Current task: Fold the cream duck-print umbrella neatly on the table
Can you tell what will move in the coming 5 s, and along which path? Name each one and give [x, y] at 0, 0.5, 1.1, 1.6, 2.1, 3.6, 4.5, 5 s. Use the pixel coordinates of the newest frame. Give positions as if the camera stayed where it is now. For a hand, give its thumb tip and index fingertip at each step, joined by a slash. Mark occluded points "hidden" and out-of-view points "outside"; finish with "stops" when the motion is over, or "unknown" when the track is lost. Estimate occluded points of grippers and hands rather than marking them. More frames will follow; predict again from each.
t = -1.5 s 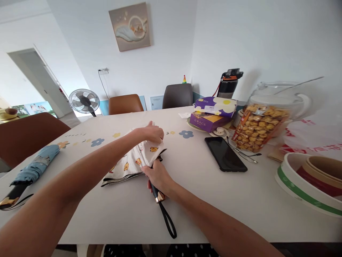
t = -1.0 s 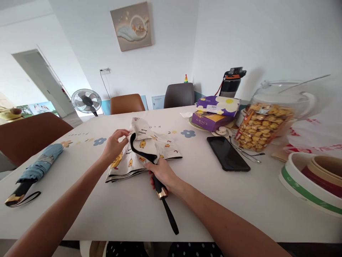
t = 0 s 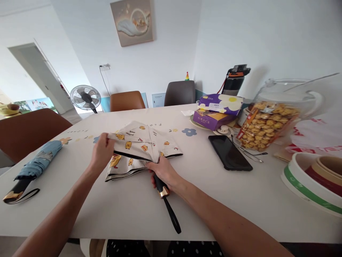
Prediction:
left hand: [113, 141]/[114, 140] [108, 154]/[110, 152] unknown

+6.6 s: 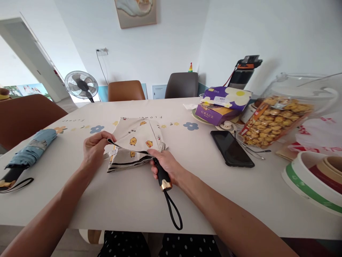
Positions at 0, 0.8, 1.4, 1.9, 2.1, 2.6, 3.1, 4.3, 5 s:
left hand: [109, 140]/[111, 141] [131, 146]/[131, 137] [129, 140]/[121, 130] [163, 135]/[165, 134] [161, 147]/[161, 144] [169, 122]/[171, 124] [156, 127]/[156, 119] [171, 113]/[177, 113] [115, 135]/[116, 134]
right hand: [149, 150]/[152, 155] [144, 159]/[150, 160] [144, 161]/[150, 161] [145, 165]/[151, 165] [144, 166]/[151, 165] [145, 161]/[151, 163] [145, 158]/[150, 158] stops

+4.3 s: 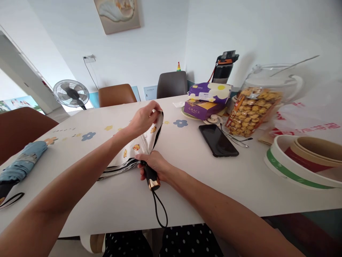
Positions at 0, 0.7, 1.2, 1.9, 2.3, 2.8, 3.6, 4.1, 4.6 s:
cream duck-print folding umbrella: [142, 148] [136, 148] [139, 144] [139, 145] [140, 146] [137, 146] [137, 148] [138, 146] [136, 138]
left hand: [156, 113]/[161, 112] [103, 139]/[103, 139] [103, 147]/[110, 147] [110, 151]/[116, 155] [136, 161]/[145, 138] [144, 151]/[153, 144] [142, 151]/[149, 148] [111, 128]/[109, 122] [114, 128]/[126, 127]
right hand: [137, 156]/[140, 157] [135, 158]/[141, 158] [141, 156]/[148, 155] [143, 148]/[149, 151] [142, 150]/[149, 152] [143, 152]/[146, 154] [136, 160]/[138, 163] [140, 159]/[145, 162] [135, 155]/[145, 164]

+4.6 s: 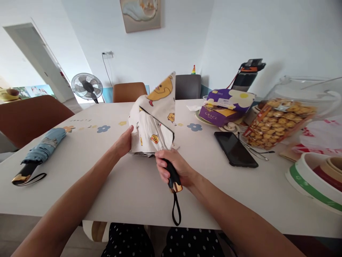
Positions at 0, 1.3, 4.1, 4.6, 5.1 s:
cream duck-print folding umbrella: [155, 137] [153, 149] stops
left hand: [134, 124]/[143, 125] [118, 146]/[117, 142] unknown
right hand: [156, 153]/[166, 163] [151, 157]/[153, 163] [150, 159]/[151, 165] stops

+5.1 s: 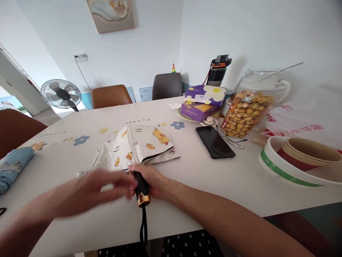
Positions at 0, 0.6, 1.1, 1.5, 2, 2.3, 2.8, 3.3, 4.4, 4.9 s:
cream duck-print folding umbrella: [134, 155] [139, 152] [145, 146] stops
right hand: [129, 166]/[131, 173] [132, 164]/[136, 166] [140, 158]/[142, 160] [139, 156]/[142, 160] [146, 144]/[144, 157] [143, 147]/[144, 156] [142, 148]/[145, 156] [142, 150]/[144, 156] [141, 158]/[143, 158] [142, 155]/[141, 156]

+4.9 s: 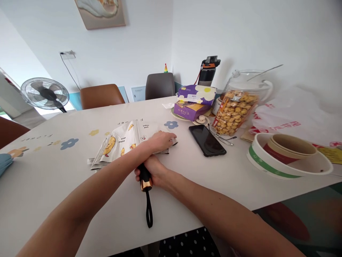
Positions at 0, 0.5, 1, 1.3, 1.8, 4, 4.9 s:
left hand: [170, 141]/[176, 138] [169, 136]/[173, 136] [161, 120]/[161, 123] [146, 116]/[142, 115] [109, 122]/[106, 120] [103, 139]/[104, 135] [123, 148]/[122, 141]

